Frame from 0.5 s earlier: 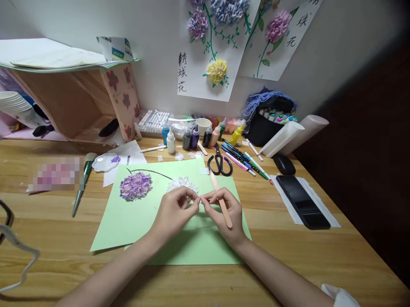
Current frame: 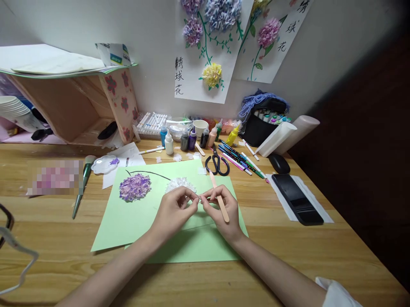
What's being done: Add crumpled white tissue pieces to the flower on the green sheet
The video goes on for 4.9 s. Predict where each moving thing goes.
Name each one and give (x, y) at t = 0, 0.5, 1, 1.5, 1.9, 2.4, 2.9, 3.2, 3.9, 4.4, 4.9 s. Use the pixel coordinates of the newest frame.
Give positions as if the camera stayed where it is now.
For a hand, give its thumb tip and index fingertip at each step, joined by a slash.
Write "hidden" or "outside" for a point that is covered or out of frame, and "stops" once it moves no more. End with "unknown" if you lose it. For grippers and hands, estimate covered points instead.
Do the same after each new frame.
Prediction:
wooden craft stick: (219, 197) (218, 198) (221, 194) (217, 195) (218, 198) (223, 191) (225, 188) (219, 192) (204, 207) (197, 204) (198, 202)
small white tissue piece: (199, 198) (199, 197) (199, 196) (197, 197) (198, 196) (203, 193) (206, 187) (197, 192) (169, 193) (176, 211) (175, 201)
left hand: (198, 199)/(197, 202) (199, 198)/(198, 201) (197, 198)/(195, 202) (197, 198)/(198, 202) (197, 198)/(198, 203) (194, 198)/(194, 202) (170, 166)/(171, 168) (190, 180)/(189, 182) (166, 191)/(165, 194) (173, 207)/(173, 210) (171, 199)/(171, 202)
right hand: (202, 198)/(212, 200) (201, 200)/(210, 203) (205, 194)/(213, 198) (201, 197)/(209, 199) (202, 197)/(209, 200) (208, 188)/(215, 192) (211, 184)/(217, 188) (204, 191)/(211, 194) (206, 199)/(200, 212) (194, 200)/(193, 209) (195, 198)/(192, 204)

